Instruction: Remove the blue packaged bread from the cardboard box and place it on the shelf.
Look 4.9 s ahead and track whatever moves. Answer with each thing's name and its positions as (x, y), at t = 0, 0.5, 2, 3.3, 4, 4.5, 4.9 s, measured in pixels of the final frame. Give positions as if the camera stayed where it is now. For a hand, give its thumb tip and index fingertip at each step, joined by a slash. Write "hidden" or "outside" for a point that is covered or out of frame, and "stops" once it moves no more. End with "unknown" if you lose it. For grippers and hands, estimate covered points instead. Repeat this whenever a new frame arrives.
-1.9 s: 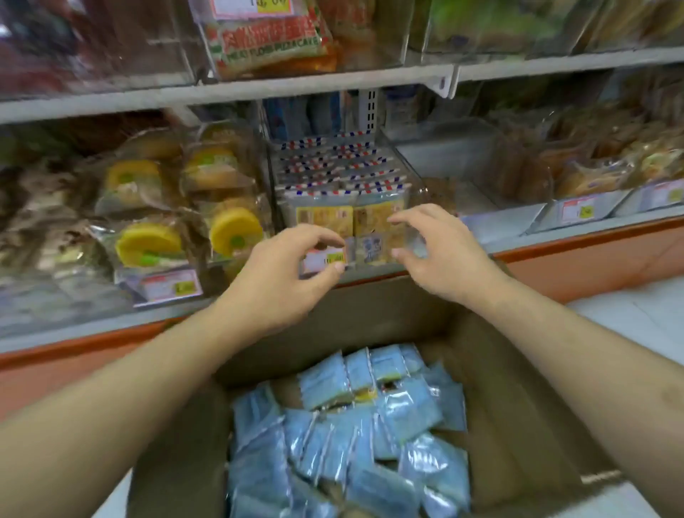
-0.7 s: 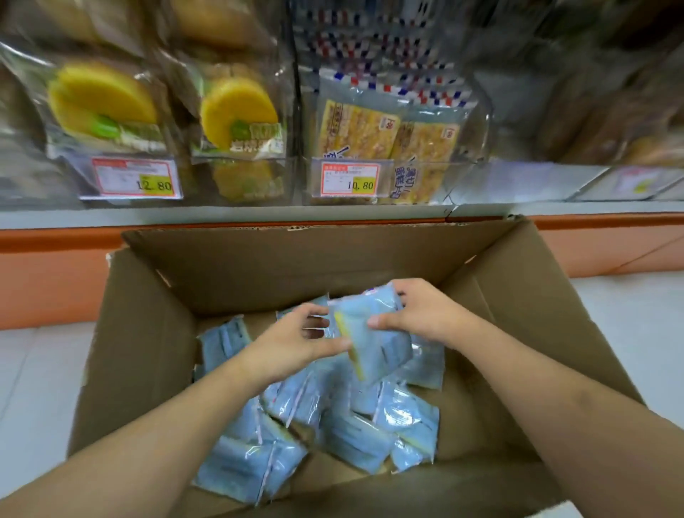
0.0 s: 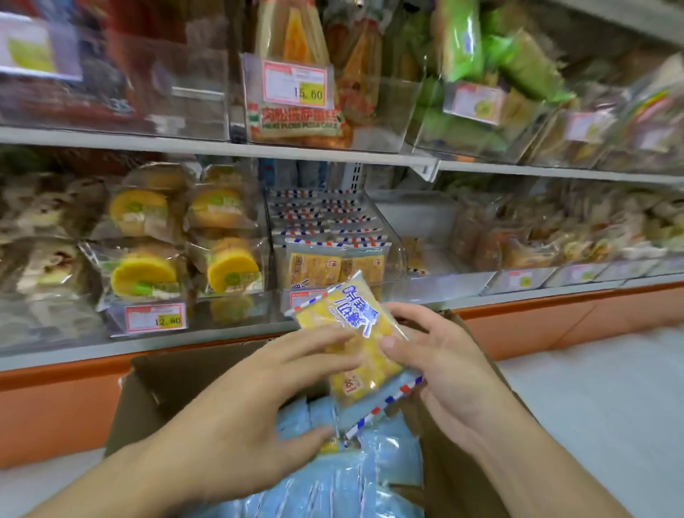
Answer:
open cardboard box: (310, 427) (310, 427) (310, 427) (310, 427) (332, 486) (395, 464) (434, 442)
blue and yellow bread packet: (356, 347) (337, 324) (384, 234) (372, 267) stops
left hand: (332, 419)/(364, 362) (310, 335)/(311, 316) (285, 310)/(281, 271) (280, 320)/(284, 280) outside/(151, 434) (296, 483)/(258, 392) (361, 457)/(315, 379)
right hand: (382, 347)/(376, 318) (366, 339)/(366, 302) (395, 225)/(401, 208) (389, 264)/(387, 232) (516, 436)/(505, 379) (556, 422)/(558, 375) (566, 409)/(593, 376)

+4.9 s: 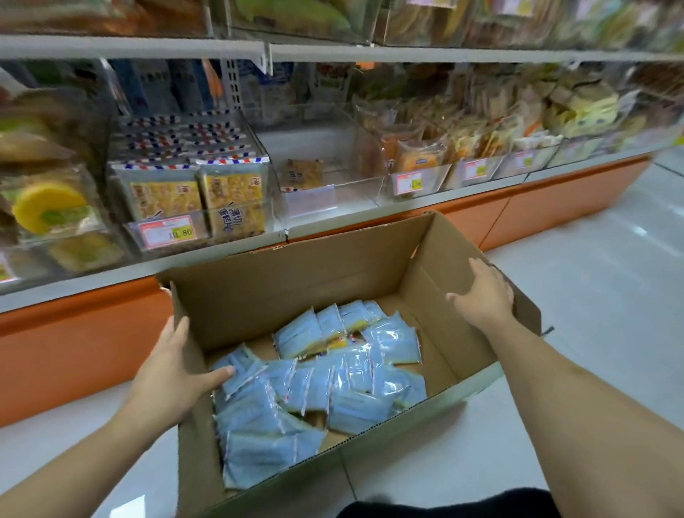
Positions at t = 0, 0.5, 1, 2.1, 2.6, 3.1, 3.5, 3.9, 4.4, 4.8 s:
open cardboard box: (337, 347) (362, 324) stops
pair of blue and yellow bread packets: (308, 331) (308, 331) (319, 314) (345, 259) (323, 208) (351, 194) (356, 197) (343, 217) (332, 188) (287, 188)
left hand: (237, 369)/(186, 308) (268, 322)/(235, 282) (317, 306)/(306, 285) (348, 274)/(350, 240) (312, 213)/(314, 190) (318, 173)/(323, 162) (320, 166)/(331, 167) (338, 234)/(345, 196) (327, 154)/(304, 147) (286, 180)/(274, 169)
right hand: (446, 293)/(472, 261) (389, 308)/(401, 262) (347, 310)/(349, 283) (353, 259)/(354, 257) (376, 196)/(378, 179) (390, 188)/(391, 174) (394, 182)/(396, 174) (360, 205)/(391, 150) (360, 191)/(361, 176) (331, 142)/(331, 129)

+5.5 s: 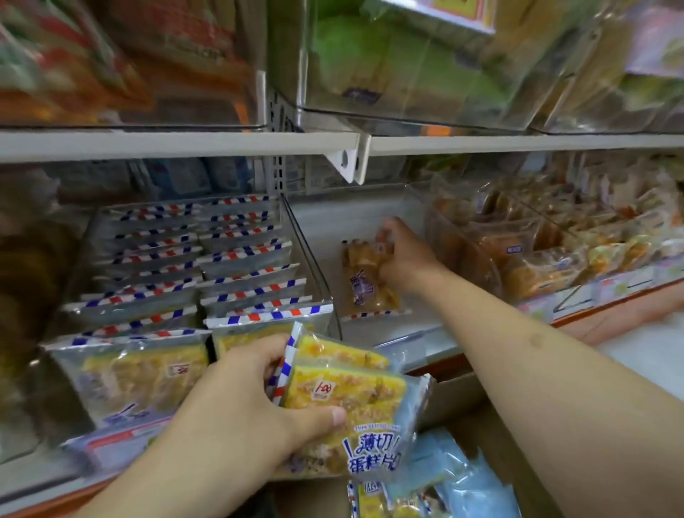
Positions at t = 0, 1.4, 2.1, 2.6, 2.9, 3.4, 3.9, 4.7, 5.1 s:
pair of blue and yellow bread packets: (347, 411) outside (436, 258) (390, 239) (384, 234) (388, 250) (384, 235) (381, 231) (381, 231)
blue and yellow bread packet: (370, 278) outside (449, 265) (397, 246) (392, 239) (395, 255) (393, 247) (385, 239) (385, 239)
left hand: (352, 409)/(328, 368) (564, 445)/(475, 427) (436, 256)/(446, 204) (395, 236)/(397, 199) (388, 225)/(390, 184) (391, 245)/(398, 186) (384, 270)/(414, 232) (503, 393)/(489, 350) outside
right hand: (372, 272)/(379, 242) (507, 513)/(481, 425) (504, 280)/(528, 237) (463, 288)/(498, 232) (465, 287)/(504, 236) (466, 286)/(502, 236) (466, 287)/(499, 239) (515, 365)/(524, 335) outside

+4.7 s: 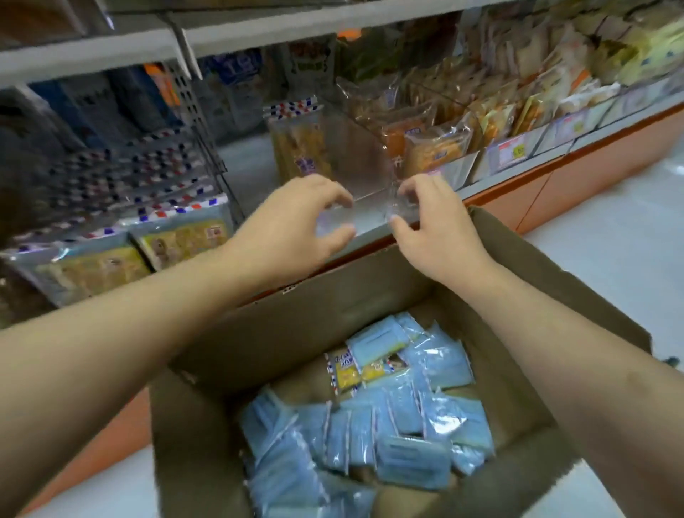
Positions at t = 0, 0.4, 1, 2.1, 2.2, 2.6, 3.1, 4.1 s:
pair of blue and yellow bread packets: (363, 427) (363, 427) (339, 425) (245, 315) (264, 303) (318, 254) (344, 209) (328, 313)
left hand: (359, 228)/(354, 203) (339, 429)/(334, 392) (323, 413)/(326, 409) (264, 324)/(278, 273) (254, 326)/(284, 269) (287, 280)/(284, 249) (278, 224)/(288, 219) (316, 339)/(338, 273)
right hand: (391, 216)/(398, 192) (404, 425)/(388, 384) (379, 419)/(380, 410) (367, 292)/(364, 235) (333, 311)/(364, 228) (371, 264)/(394, 218) (447, 200)/(450, 184) (338, 313)/(353, 169)

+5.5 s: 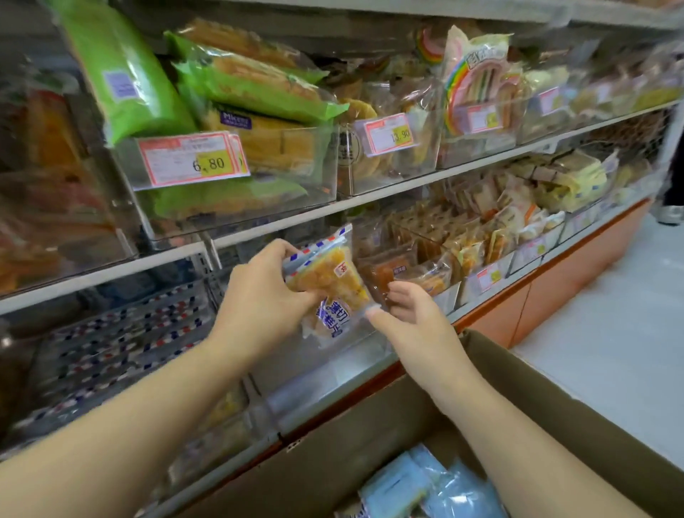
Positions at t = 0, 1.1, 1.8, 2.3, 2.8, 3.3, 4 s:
pair of blue and yellow bread packets: (329, 286) (315, 301) stops
pair of blue and yellow bread packets: outside outside outside outside outside (347, 507) (303, 511)
left hand: (324, 295)/(305, 274) (319, 296)/(294, 258) outside outside outside (343, 461)/(331, 432) (298, 471)/(289, 425)
right hand: (367, 305)/(385, 276) (365, 322)/(370, 282) outside/(421, 503) outside outside (360, 473)/(363, 473) (384, 432)/(378, 408)

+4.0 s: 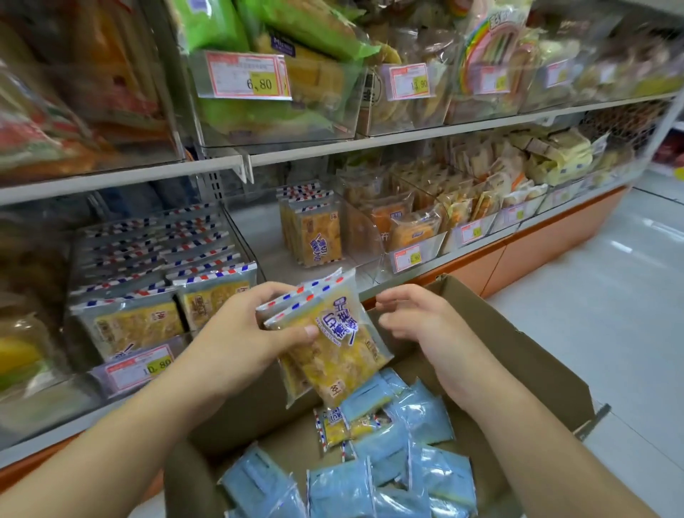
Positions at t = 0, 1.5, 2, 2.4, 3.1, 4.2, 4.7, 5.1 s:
pair of blue and yellow bread packets: (326, 340) (336, 340) (352, 319) (313, 260) (266, 240) (253, 235) (256, 235) (259, 238)
left hand: (316, 329)/(310, 301) (332, 360)/(338, 306) (345, 319)/(316, 281) (310, 264)/(294, 225) (275, 231)/(267, 212) (258, 227)/(257, 196) (280, 227)/(265, 186) (356, 308)/(353, 288)
right hand: (378, 314)/(374, 302) (346, 334)/(375, 241) (372, 309)/(369, 295) (363, 268)/(371, 267) (349, 260)/(370, 216) (348, 262)/(375, 216) (348, 262)/(374, 216) (378, 306)/(387, 280)

